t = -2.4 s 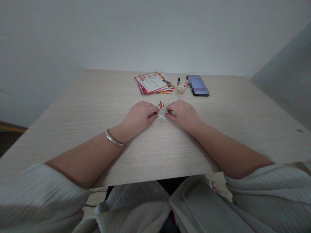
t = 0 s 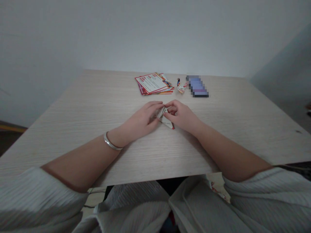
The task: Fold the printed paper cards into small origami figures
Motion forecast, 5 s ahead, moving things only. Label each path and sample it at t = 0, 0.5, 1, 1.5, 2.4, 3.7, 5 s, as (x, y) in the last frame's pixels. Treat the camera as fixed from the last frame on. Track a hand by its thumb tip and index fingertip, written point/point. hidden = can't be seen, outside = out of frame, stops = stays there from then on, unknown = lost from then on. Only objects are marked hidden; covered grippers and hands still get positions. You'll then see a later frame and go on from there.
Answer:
left hand: (159, 118)/(166, 107) (158, 121)/(164, 119) (157, 117)/(157, 119) (156, 116)/(155, 110) (157, 118)/(160, 118) (158, 123)/(159, 119) (157, 120)/(156, 122)
right hand: (163, 115)/(163, 109) (166, 113)/(165, 112) (164, 116)/(164, 110) (163, 118)/(163, 110) (167, 117)/(163, 117) (167, 117)/(163, 113) (165, 119)/(164, 121)

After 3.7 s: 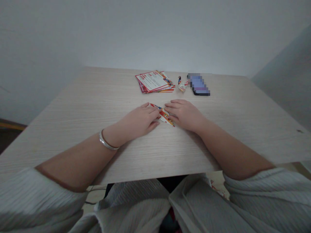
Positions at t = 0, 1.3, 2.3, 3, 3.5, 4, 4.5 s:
left hand: (158, 122)/(159, 117) (157, 118)/(156, 120) (158, 119)/(157, 120) (155, 117)/(154, 120) stops
right hand: (167, 116)/(164, 111) (165, 117)/(165, 119) (162, 120)/(162, 121) (163, 118)/(165, 120) stops

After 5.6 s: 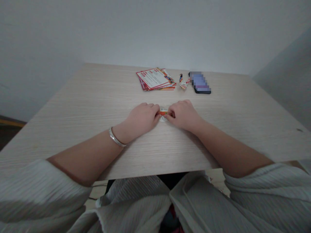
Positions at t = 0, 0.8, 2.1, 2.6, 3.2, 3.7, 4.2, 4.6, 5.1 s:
left hand: (158, 114)/(155, 116) (162, 119)/(163, 115) (160, 117)/(158, 116) (161, 115)/(158, 116) (158, 113)/(157, 112) (161, 116)/(162, 110) (160, 116)/(160, 118) stops
right hand: (164, 115)/(169, 118) (169, 113)/(168, 114) (177, 115)/(174, 116) (178, 115)/(174, 117) (174, 113)/(164, 113) (167, 117)/(165, 116) (165, 119)/(164, 117) (163, 117)/(165, 118) (167, 117)/(166, 118)

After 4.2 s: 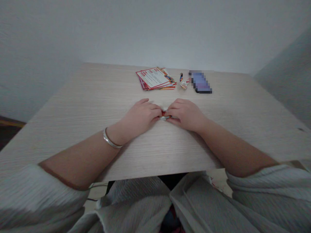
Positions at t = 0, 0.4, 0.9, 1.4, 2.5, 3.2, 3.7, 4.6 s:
left hand: (160, 116)/(160, 118) (160, 118)/(159, 118) (158, 116)/(158, 119) (160, 114)/(155, 117) (158, 113)/(154, 115) (158, 114)/(154, 115) (162, 118)/(161, 119) (163, 119)/(165, 118)
right hand: (165, 119)/(164, 117) (163, 117)/(165, 117) (167, 117)/(166, 118) (165, 114)/(169, 116) (166, 113)/(169, 117) (164, 113)/(168, 116) (171, 111)/(173, 113) (173, 113)/(169, 114)

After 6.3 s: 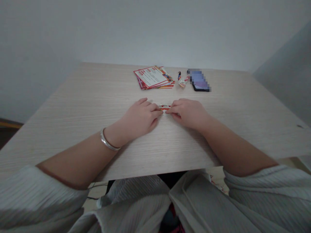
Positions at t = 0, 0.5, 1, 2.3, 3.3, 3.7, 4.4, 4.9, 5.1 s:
folded diamond-shaped printed paper: (165, 109) (166, 109) (166, 110) (161, 113) (161, 114) stops
right hand: (171, 113)/(168, 115) (177, 113)/(174, 116) (178, 113)/(175, 115) (166, 114)/(168, 114) (167, 113)/(163, 115) (167, 116)/(167, 117) (164, 118)/(163, 118) (166, 115)/(165, 118) (166, 114)/(168, 117)

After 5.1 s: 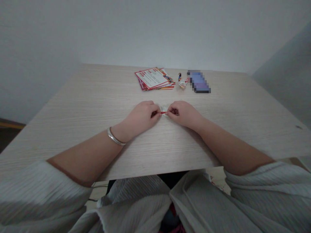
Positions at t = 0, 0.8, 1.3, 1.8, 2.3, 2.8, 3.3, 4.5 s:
left hand: (160, 114)/(157, 119) (159, 113)/(155, 115) (159, 113)/(159, 115) (162, 117)/(162, 116) (161, 118)/(163, 116) (161, 119)/(162, 117) (160, 116)/(155, 119) (160, 115)/(162, 114)
right hand: (167, 113)/(169, 116) (165, 113)/(168, 116) (165, 112)/(169, 115) (170, 112)/(168, 112) (173, 113)/(169, 115) (176, 114)/(172, 115) (177, 114)/(173, 115) (172, 110)/(166, 113)

